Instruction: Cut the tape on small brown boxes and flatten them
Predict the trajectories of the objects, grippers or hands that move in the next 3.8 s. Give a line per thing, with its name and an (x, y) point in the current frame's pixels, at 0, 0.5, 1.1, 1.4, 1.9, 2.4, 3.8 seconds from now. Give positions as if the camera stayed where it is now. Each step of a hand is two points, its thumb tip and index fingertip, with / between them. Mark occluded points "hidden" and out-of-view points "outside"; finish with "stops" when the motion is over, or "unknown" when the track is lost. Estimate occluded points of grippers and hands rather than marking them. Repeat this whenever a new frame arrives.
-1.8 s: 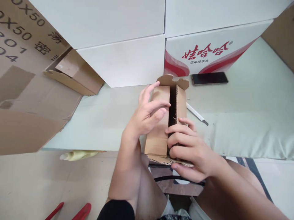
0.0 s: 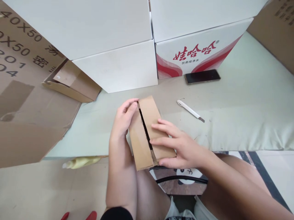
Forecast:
small brown cardboard box: (148, 133) (148, 141) (150, 139) (148, 137) (154, 123) (164, 123) (167, 124)
white utility knife: (190, 111) (190, 111) (190, 111) (190, 111) (190, 111) hidden (214, 111)
left hand: (137, 102)/(139, 101) (160, 119)/(147, 101) (166, 123)/(160, 103) (155, 119)/(147, 100) (126, 110)/(130, 98) unknown
right hand: (157, 166)/(150, 145) (158, 178)/(152, 166) (162, 178)/(159, 168) (164, 131)/(163, 120) (175, 127)/(170, 109) (175, 137)/(166, 132) (188, 119)/(192, 115)

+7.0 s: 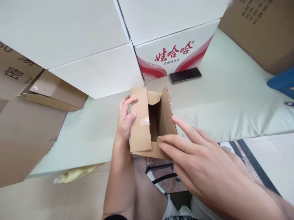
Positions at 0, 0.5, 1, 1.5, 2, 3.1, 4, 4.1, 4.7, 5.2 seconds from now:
small brown cardboard box: (153, 123) (152, 118) (159, 121) (171, 136) (173, 143) (173, 144) (175, 143) stops
left hand: (137, 113)/(136, 100) (137, 116)/(136, 101) (128, 108)/(129, 101) (130, 117)/(138, 107) (129, 126)/(142, 118) (132, 127)/(141, 109) (132, 123)/(142, 110) (133, 122)/(142, 109) (132, 120)/(142, 107) (133, 119)/(142, 109)
right hand: (176, 154)/(163, 150) (182, 135)/(167, 134) (183, 128)/(177, 134) (191, 133)/(188, 144) (192, 134)/(194, 148) (190, 134)/(193, 148) (191, 133)/(194, 146) (191, 132)/(194, 145) (190, 132)/(194, 144) (190, 131)/(195, 143)

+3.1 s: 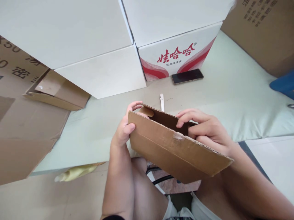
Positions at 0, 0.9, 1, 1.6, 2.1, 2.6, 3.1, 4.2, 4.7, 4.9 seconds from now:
small brown cardboard box: (175, 144) (177, 143) (177, 143) (178, 143) (178, 142) (177, 144) (176, 153) (152, 112) (139, 96) (137, 96)
left hand: (135, 126)/(144, 109) (135, 122)/(144, 110) (136, 121)/(144, 109) (135, 120)/(144, 107) (136, 118)/(144, 109) (137, 125)/(143, 104) (140, 131)/(146, 115) (91, 119)/(101, 107) (89, 119)/(97, 107) (88, 118)/(98, 107)
right hand: (192, 134)/(195, 148) (193, 133)/(195, 146) (193, 132)/(196, 145) (192, 132)/(195, 144) (192, 131)/(197, 143) (191, 131)/(195, 142) (201, 117)/(198, 133) (215, 102)/(203, 101) (197, 112)/(202, 96) (188, 113)/(190, 98)

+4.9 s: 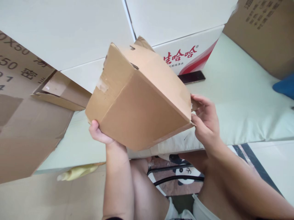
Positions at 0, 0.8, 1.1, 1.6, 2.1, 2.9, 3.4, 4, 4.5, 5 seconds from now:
small brown cardboard box: (140, 98) (149, 99) (146, 98) (144, 98) (144, 101) (145, 102) (144, 102) (145, 103) (148, 105) (151, 124)
left hand: (93, 119)/(102, 107) (99, 119)/(107, 106) (97, 119)/(102, 108) (95, 120)/(100, 114) (97, 119)/(105, 110) (98, 119)/(105, 111) (96, 120)/(104, 111) (98, 119)/(103, 108) (97, 118)/(102, 112) (109, 120)/(108, 111)
right hand: (190, 114)/(192, 100) (182, 120)/(199, 99) (179, 124)/(198, 100) (182, 126)/(198, 103) (179, 123)/(193, 102) (178, 123)/(193, 103) (179, 122)/(192, 103) (186, 115)/(193, 99) (206, 116)/(202, 99) (205, 114)/(188, 99)

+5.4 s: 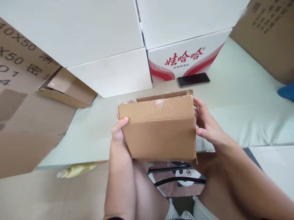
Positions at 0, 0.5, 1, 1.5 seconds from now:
small brown cardboard box: (159, 127) (166, 126) (182, 110) (183, 113)
left hand: (128, 117)/(126, 102) (128, 118)/(132, 105) (146, 132)/(144, 106) (155, 132)/(147, 102)
right hand: (196, 133)/(189, 97) (196, 119)/(198, 93) (215, 102)/(210, 92) (215, 102)/(204, 94)

